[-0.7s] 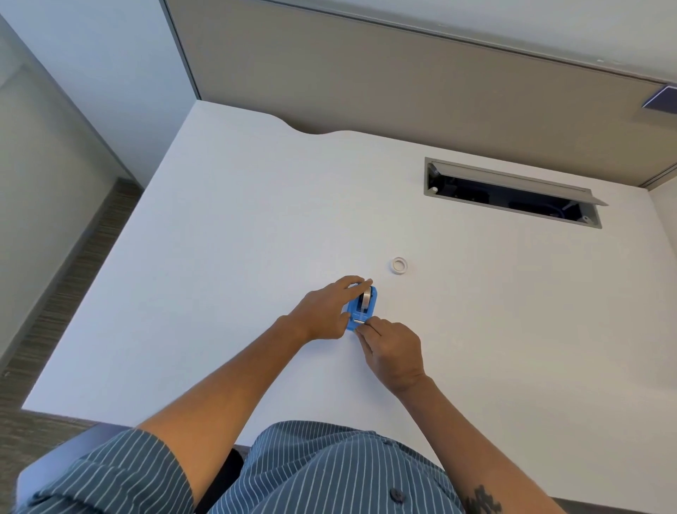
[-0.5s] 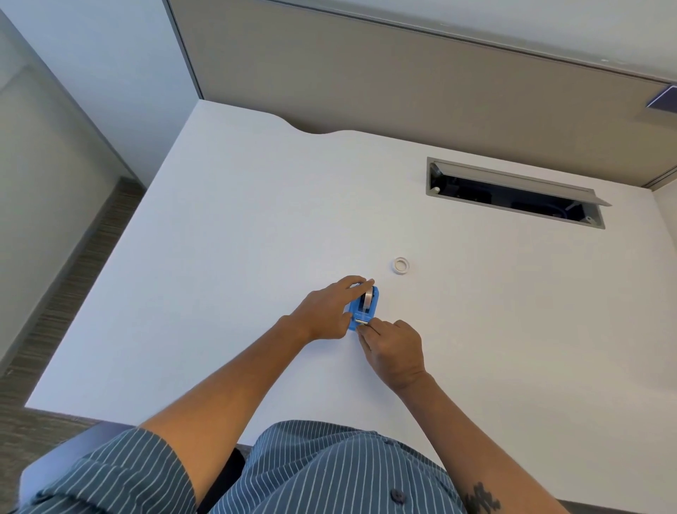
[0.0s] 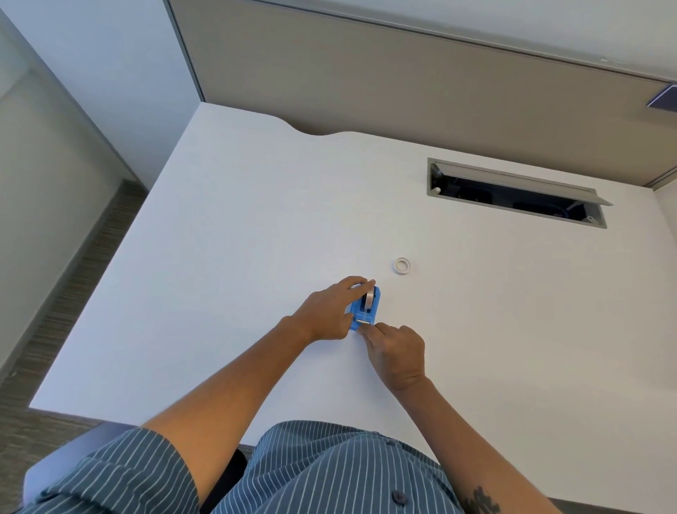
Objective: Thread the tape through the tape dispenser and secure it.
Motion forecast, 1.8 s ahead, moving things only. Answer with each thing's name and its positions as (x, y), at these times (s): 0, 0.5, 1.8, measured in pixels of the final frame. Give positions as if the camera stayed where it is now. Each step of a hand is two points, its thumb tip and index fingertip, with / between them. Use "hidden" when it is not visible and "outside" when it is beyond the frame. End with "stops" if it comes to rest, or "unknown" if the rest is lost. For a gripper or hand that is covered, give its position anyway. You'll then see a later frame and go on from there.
right hand: (367, 337)/(368, 332) (359, 330)/(362, 330) (379, 338)/(389, 327)

